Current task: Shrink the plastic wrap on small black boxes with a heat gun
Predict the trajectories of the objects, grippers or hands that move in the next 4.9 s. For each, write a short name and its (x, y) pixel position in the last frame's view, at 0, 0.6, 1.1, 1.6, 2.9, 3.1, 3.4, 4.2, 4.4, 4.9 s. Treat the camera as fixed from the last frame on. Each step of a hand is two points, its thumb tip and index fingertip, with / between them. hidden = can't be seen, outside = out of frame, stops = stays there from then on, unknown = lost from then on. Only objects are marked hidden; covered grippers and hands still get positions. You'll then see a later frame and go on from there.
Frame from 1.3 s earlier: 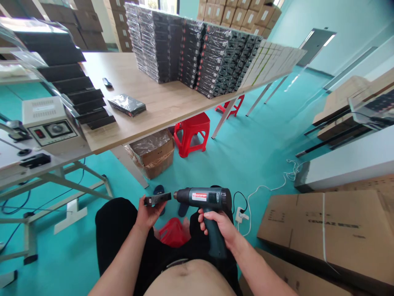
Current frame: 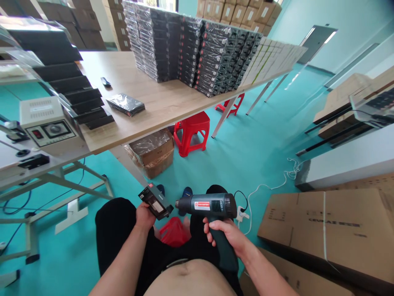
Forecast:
dark teal heat gun: (211, 208) (213, 201) (211, 198) (213, 201) (221, 201) (224, 199) (221, 200) (203, 205) (194, 207) (210, 199)
small black plastic-wrapped box: (155, 202) (165, 212) (165, 213) (168, 201) (168, 205) (170, 204) (172, 202) (166, 204) (162, 205) (171, 202)
left hand: (150, 204)/(152, 198) (158, 206)/(161, 201) (161, 210)/(161, 204) (162, 205)/(163, 198) (165, 202)/(168, 200) unknown
right hand: (210, 224)/(204, 223) (212, 216)/(204, 214) (211, 212)/(204, 211) (216, 216)/(210, 214) (222, 216)/(215, 214) (224, 213)/(217, 211) (222, 214)/(216, 213) (207, 221)/(201, 219) (198, 224)/(194, 221) (208, 215)/(204, 214)

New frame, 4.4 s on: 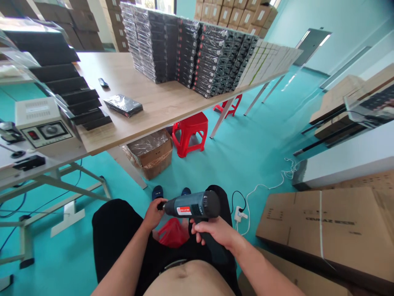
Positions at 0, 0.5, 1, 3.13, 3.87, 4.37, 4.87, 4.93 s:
dark teal heat gun: (194, 208) (210, 200) (207, 199) (206, 224) (186, 202) (206, 203) (198, 188) (199, 187)
small black plastic-wrapped box: (162, 206) (171, 203) (170, 202) (156, 210) (158, 213) (155, 202) (160, 212) (160, 212)
left hand: (165, 210)/(169, 201) (163, 210)/(167, 199) (163, 209)/(167, 199) (150, 199)/(158, 197) (154, 197)/(163, 200) (146, 194)/(157, 191) (156, 202)/(163, 202) (156, 202)/(163, 202)
right hand: (198, 225)/(193, 222) (208, 216)/(204, 215) (207, 218)/(203, 216) (215, 242)/(207, 239) (193, 218)/(188, 217) (212, 222)/(204, 220) (197, 203)/(193, 201) (200, 201)/(195, 200)

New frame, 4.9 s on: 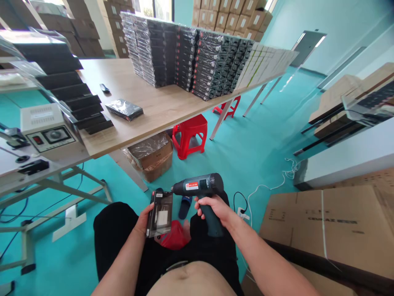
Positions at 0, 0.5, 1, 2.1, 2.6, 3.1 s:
dark teal heat gun: (199, 187) (201, 215) (194, 202) (206, 191) (200, 209) (198, 190)
small black plastic-wrapped box: (160, 214) (160, 210) (153, 204) (154, 210) (158, 210) (158, 212)
left hand: (157, 204)/(163, 203) (155, 201)/(160, 198) (145, 201)/(150, 203) (146, 198)/(161, 194) (149, 200)/(158, 196) (152, 202)/(158, 199)
right hand: (199, 202)/(195, 201) (209, 231)/(203, 230) (194, 219)/(190, 217) (207, 202)/(202, 203) (207, 225)/(201, 224) (198, 205)/(194, 204)

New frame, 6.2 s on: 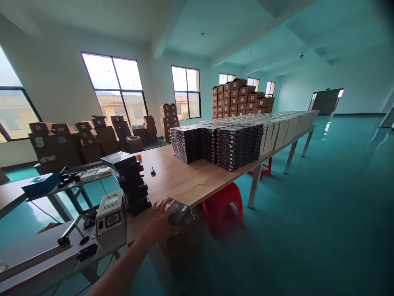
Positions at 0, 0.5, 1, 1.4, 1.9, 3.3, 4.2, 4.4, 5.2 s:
small black plastic-wrapped box: (177, 213) (186, 273) outside outside outside outside outside outside outside
left hand: (177, 229)/(177, 204) (188, 278)/(189, 266) outside outside outside outside outside outside unknown

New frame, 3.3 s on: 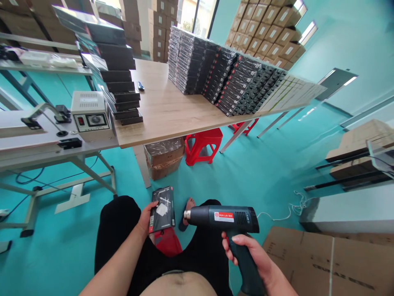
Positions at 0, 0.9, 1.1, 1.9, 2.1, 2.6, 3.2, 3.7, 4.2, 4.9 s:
dark teal heat gun: (228, 220) (217, 228) (208, 234) (202, 201) (203, 215) (197, 196) (202, 216) (214, 204) (196, 220) (194, 211)
small black plastic-wrapped box: (163, 209) (162, 214) (163, 217) (159, 210) (157, 208) (161, 210) (160, 208) (165, 214) (165, 211) (164, 216)
right hand: (232, 237)/(223, 235) (222, 249)/(212, 246) (213, 258)/(205, 254) (201, 218)/(196, 216) (206, 231)/(199, 229) (196, 216)/(191, 214) (205, 235)/(199, 232) (213, 215)/(207, 214) (199, 237)/(193, 232) (195, 234)/(190, 231)

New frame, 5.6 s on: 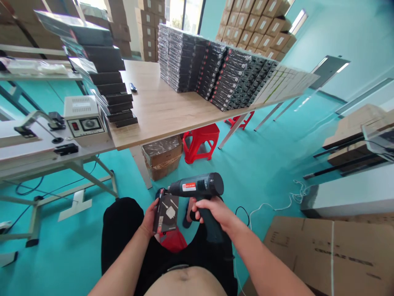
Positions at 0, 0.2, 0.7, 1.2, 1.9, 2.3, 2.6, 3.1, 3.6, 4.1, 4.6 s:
dark teal heat gun: (199, 188) (206, 186) (203, 205) (201, 216) (195, 203) (203, 188) (205, 203) (203, 220) (205, 207) (204, 208) (196, 214)
small black plastic-wrapped box: (167, 212) (166, 210) (166, 209) (164, 209) (166, 211) (167, 210) (166, 209) (160, 203) (159, 203) (156, 204) (154, 203)
left hand: (162, 200)/(171, 203) (161, 200)/(170, 202) (160, 200)/(168, 203) (158, 199)/(167, 201) (161, 200)/(171, 203) (161, 200)/(170, 202) (159, 199)/(169, 201) (155, 196)/(162, 194) stops
right hand: (198, 205)/(194, 205) (204, 200)/(201, 199) (208, 222)/(204, 219) (210, 233)/(205, 230) (198, 229)/(193, 227) (201, 207)/(198, 205) (208, 220)/(204, 219) (208, 239)/(201, 236) (205, 226)/(200, 223) (201, 225)/(196, 223) (199, 232)/(194, 230)

